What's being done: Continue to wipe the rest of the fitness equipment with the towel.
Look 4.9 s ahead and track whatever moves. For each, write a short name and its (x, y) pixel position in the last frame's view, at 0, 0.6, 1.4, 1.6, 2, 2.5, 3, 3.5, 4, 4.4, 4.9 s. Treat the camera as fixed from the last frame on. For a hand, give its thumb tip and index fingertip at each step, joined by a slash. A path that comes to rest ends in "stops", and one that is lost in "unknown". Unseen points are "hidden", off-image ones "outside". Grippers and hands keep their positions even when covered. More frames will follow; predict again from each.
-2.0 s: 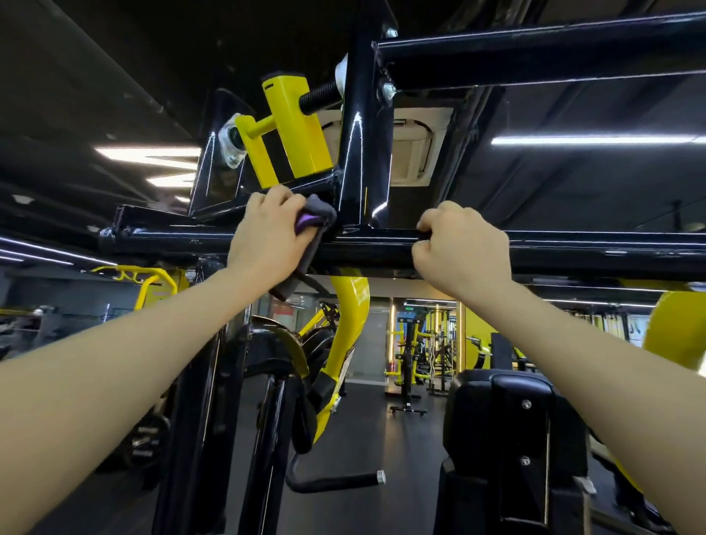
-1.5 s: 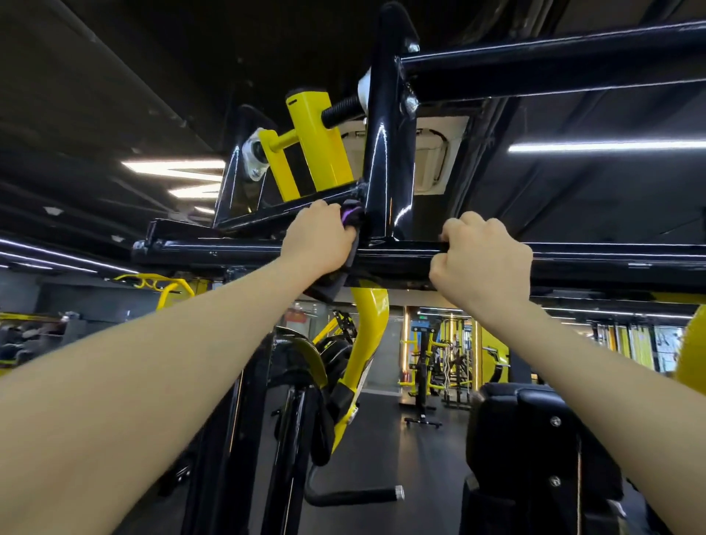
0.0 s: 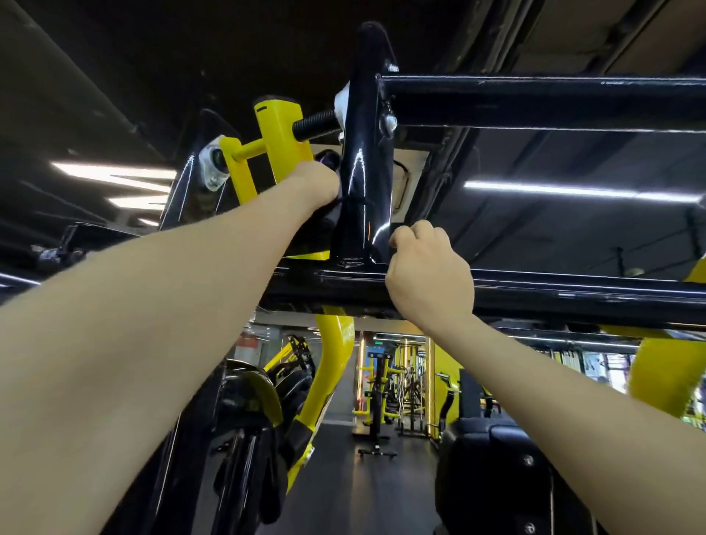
dark gray and purple towel: (323, 204) (341, 223) (317, 240) (311, 230) (298, 199) (329, 187) (314, 194) (305, 242) (335, 209) (380, 248) (340, 268)
left hand: (320, 181)/(317, 188) (328, 214)/(329, 186) (319, 226)/(305, 217) (324, 212)/(310, 211) (314, 175)/(315, 172) (253, 188)/(255, 193) (245, 234)/(254, 234) (239, 237)/(251, 240) (240, 238)/(251, 244) stops
right hand: (403, 244)/(396, 239) (406, 244)/(399, 236) (402, 246)/(399, 237) (400, 246)/(398, 236) (291, 203)/(305, 153) (318, 213)/(338, 197) (308, 215)/(319, 188) (302, 252)/(312, 251) (330, 243)/(341, 226) (387, 227)/(383, 255) (345, 273)/(349, 252)

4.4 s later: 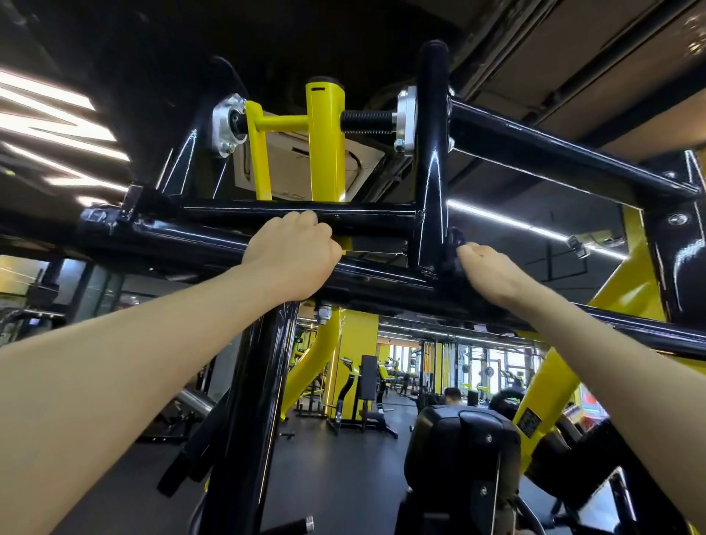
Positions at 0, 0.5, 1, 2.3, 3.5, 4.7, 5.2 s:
dark gray and purple towel: (455, 265) (429, 280) (401, 277) (345, 266) (295, 275) (316, 273) (328, 287)
left hand: (330, 235)/(329, 238) (327, 236)/(323, 243) (321, 233)/(312, 248) (231, 193)/(231, 194) (170, 255)/(144, 183) (225, 291)/(247, 218) (227, 276)/(245, 221)
right hand: (462, 246)/(461, 272) (440, 286)/(435, 265) (409, 300)/(413, 265) (350, 286)/(347, 260) (292, 280)/(291, 239) (314, 288)/(318, 253) (340, 311)/(321, 278)

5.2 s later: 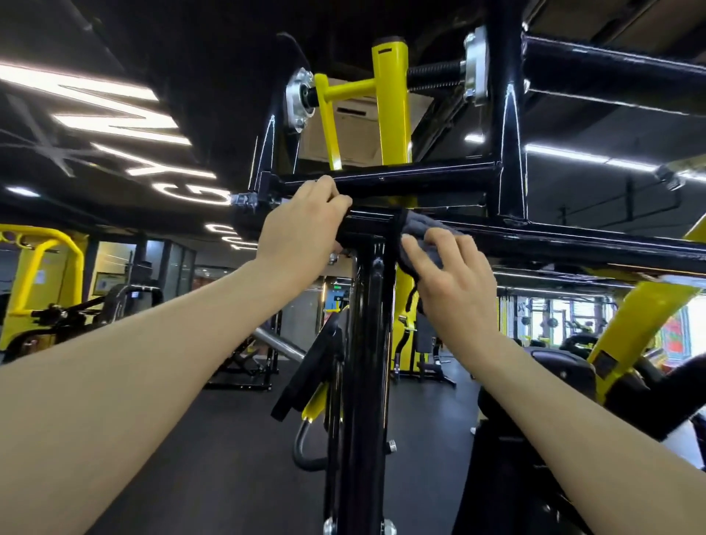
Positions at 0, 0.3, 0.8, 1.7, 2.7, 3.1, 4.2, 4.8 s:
dark gray and purple towel: (421, 240) (415, 305) (391, 270) (341, 239) (303, 231) (296, 227) (299, 231) (305, 232)
left hand: (337, 238)/(346, 190) (339, 240)/(346, 190) (337, 239)/(349, 189) (286, 229)/(310, 179) (255, 227)/(245, 169) (259, 225)/(256, 183) (270, 229)/(260, 183) (271, 229)/(260, 182)
right hand: (434, 260)/(415, 233) (420, 278)/(423, 261) (401, 256)/(392, 246) (356, 245)/(342, 221) (315, 220)/(300, 190) (288, 179)/(294, 196) (290, 217)/(274, 191) (289, 180)/(289, 193)

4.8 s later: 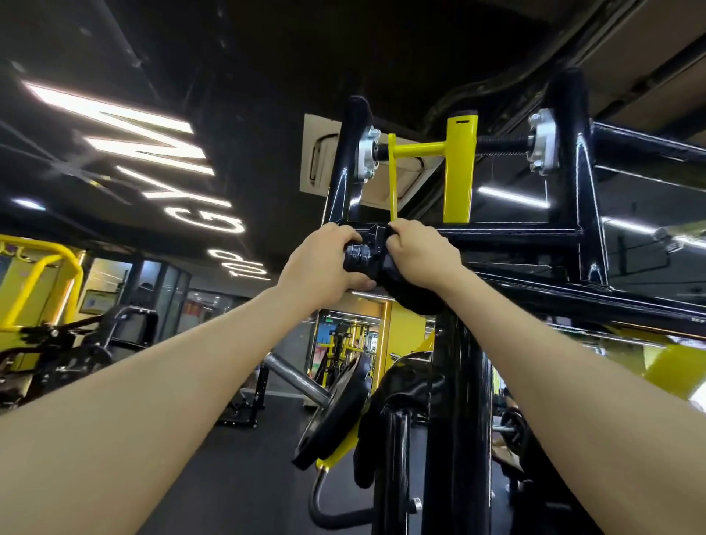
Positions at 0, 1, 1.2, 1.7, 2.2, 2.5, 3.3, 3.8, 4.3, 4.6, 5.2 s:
dark gray and purple towel: (404, 285) (377, 327) (331, 279) (372, 254) (373, 253) (367, 256) (358, 261) (367, 255) (348, 314) (386, 300) (392, 245)
left hand: (376, 280)/(364, 235) (367, 273)/(383, 289) (325, 224)/(327, 232) (385, 278)/(367, 233) (369, 271)/(365, 253) (381, 272)/(361, 249) (379, 269)/(361, 247) (360, 271)/(354, 258) (349, 311)/(338, 298) (394, 267)/(406, 291) (318, 233)/(319, 234)
right hand: (394, 235)/(391, 246) (360, 294)/(369, 268) (399, 258)/(400, 243) (428, 255)/(423, 236) (431, 257)/(425, 239) (428, 257)/(424, 241) (430, 263)/(427, 249) (428, 269)/(427, 250) (406, 309)/(399, 282) (351, 328)/(368, 268) (370, 222)/(382, 244)

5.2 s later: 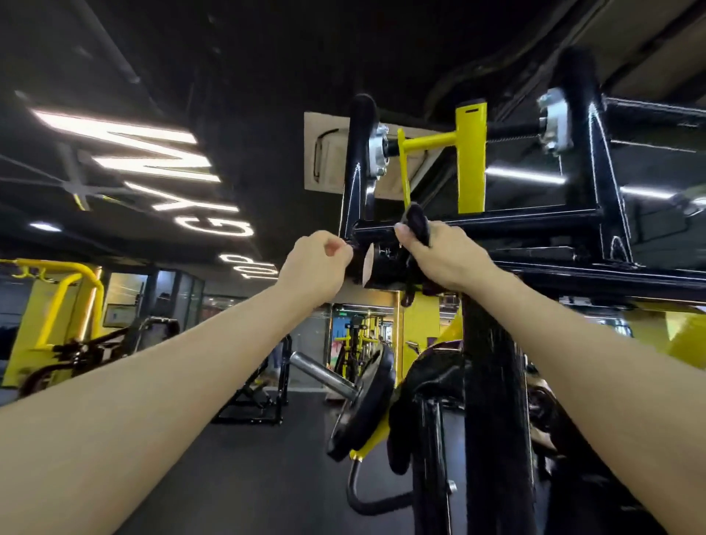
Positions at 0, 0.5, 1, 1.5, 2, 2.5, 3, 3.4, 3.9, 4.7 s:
dark gray and purple towel: (417, 243) (431, 267) (375, 263) (389, 267) (426, 292) (430, 270) (354, 281) (382, 268) (410, 280) (362, 168)
left hand: (346, 238)/(345, 239) (373, 252)/(373, 237) (366, 266)/(375, 261) (360, 277)/(376, 257) (375, 258)/(383, 248) (364, 264)/(374, 231) (321, 264)/(337, 246) (317, 262)/(326, 248) (392, 231)/(385, 216) (364, 167)/(359, 167)
right hand: (395, 223)/(406, 242) (454, 302)/(429, 236) (391, 272)/(381, 237) (407, 301)/(405, 253) (448, 338)/(430, 272) (436, 300)/(445, 247) (356, 314)/(357, 262) (386, 295)/(397, 251) (395, 286)/(409, 259) (360, 172)/(377, 141)

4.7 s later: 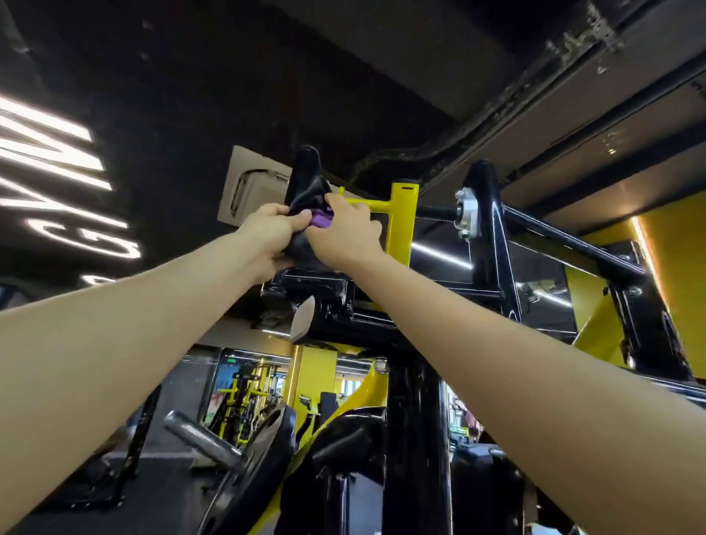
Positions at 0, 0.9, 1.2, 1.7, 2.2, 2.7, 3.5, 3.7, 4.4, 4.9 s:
dark gray and purple towel: (310, 215) (309, 295) (303, 288) (300, 295) (298, 294) (290, 296) (291, 303) (300, 296) (297, 299) (291, 310)
left hand: (311, 215)/(305, 213) (251, 274)/(262, 256) (266, 280)/(270, 263) (272, 277)/(274, 267) (274, 279)/(278, 264) (268, 277)/(272, 261) (266, 279)/(271, 262) stops
right hand: (309, 219)/(328, 193) (289, 262)/(305, 256) (293, 277)/(299, 260) (291, 272)/(297, 261) (293, 268)/(299, 266) (288, 283)/(287, 263) (288, 319)/(293, 300) (303, 343)/(303, 333) (299, 337)/(303, 325) (292, 340)/(287, 318)

